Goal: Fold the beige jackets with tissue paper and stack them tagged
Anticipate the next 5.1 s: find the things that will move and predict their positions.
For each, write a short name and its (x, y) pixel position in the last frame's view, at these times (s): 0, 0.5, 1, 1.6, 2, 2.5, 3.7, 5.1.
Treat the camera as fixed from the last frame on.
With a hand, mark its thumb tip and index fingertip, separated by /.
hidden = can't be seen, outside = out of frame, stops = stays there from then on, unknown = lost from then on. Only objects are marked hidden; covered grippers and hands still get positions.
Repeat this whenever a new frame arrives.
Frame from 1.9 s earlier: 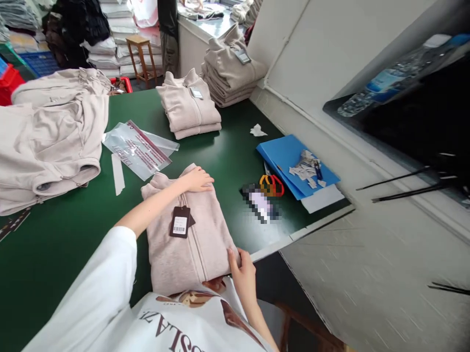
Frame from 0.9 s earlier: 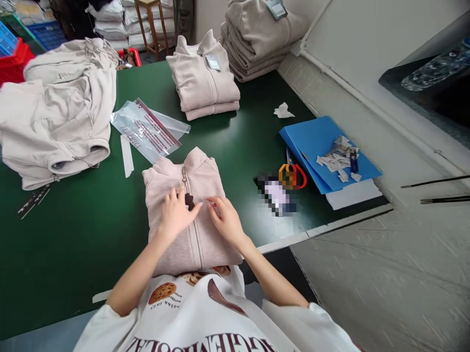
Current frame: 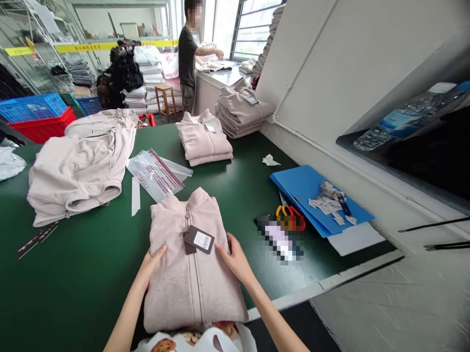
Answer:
folded beige zip jacket with tag: (191, 262) (193, 262) (194, 256) (207, 218) (214, 118) (207, 129) stops
beige zip jacket: (79, 174) (79, 174) (79, 174) (79, 174) (79, 174) (79, 174) (70, 172) (174, 283)
left hand: (165, 245)/(163, 243) (164, 249)/(162, 247) (161, 257)/(160, 251) (172, 204)/(169, 201) (191, 110)/(186, 112) (190, 137)/(191, 142) (10, 133)/(21, 134) (28, 284)/(19, 286)
right hand: (218, 241)/(221, 232) (186, 249)/(197, 234) (224, 252)/(230, 244) (235, 199)/(229, 198) (231, 107)/(231, 109) (228, 130)/(230, 131) (184, 214)/(181, 203) (126, 312)/(115, 300)

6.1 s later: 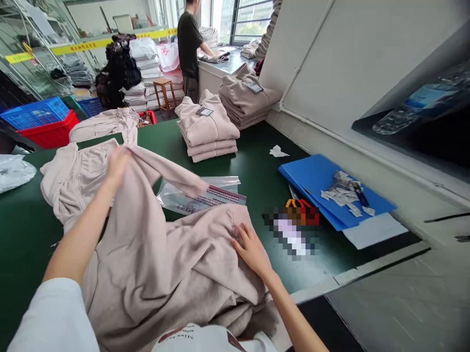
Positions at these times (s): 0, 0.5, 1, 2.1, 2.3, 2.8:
beige zip jacket: (176, 269) (177, 264) (173, 260) (169, 258) (158, 253) (158, 253)
left hand: (128, 153)/(125, 150) (137, 210)/(133, 202) (147, 221)/(142, 212) (145, 221)/(141, 213) (143, 221)/(139, 213) (140, 220)/(137, 213)
right hand: (233, 238)/(234, 226) (238, 215)/(239, 215) (230, 188)/(227, 185) (235, 188)/(232, 188) (277, 198)/(276, 203) (292, 206)/(302, 200)

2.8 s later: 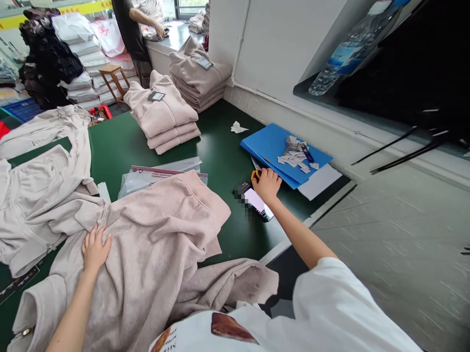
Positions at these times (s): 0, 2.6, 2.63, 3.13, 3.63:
beige zip jacket: (136, 259) (148, 242) (147, 244) (145, 253) (172, 251)
left hand: (109, 233)/(105, 226) (233, 301)/(242, 282) (235, 301)/(244, 284) unknown
right hand: (255, 178)/(262, 171) (230, 230)/(231, 233) (229, 231)/(231, 234) (233, 233)/(238, 235) (246, 241)/(257, 244)

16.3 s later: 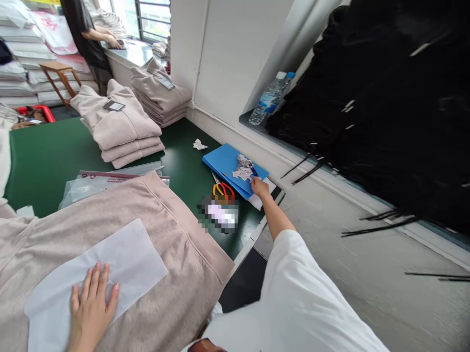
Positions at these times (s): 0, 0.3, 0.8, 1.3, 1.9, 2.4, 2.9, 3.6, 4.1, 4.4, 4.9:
beige zip jacket: (95, 274) (95, 274) (95, 274) (95, 274) (75, 323) (87, 321) (105, 312) (120, 306) (108, 315) (126, 312) (136, 300)
small white desiccant packet: hidden (252, 183) (228, 178) (100, 286) hidden hidden (104, 283) stops
left hand: (114, 286)/(108, 264) (119, 287)/(108, 266) (126, 280)/(112, 260) (121, 282)/(107, 263) (146, 251)/(132, 233) (154, 252)/(145, 234) (162, 246)/(151, 229) outside unknown
right hand: (254, 182)/(254, 178) (251, 183)/(252, 182) (226, 178)/(230, 176) (127, 247)/(123, 234) (225, 268)/(231, 270) (172, 208)/(171, 202) (142, 194)/(141, 188) (156, 253)/(148, 250) (161, 223)/(155, 220) (173, 221)/(166, 217) (176, 230)/(173, 215)

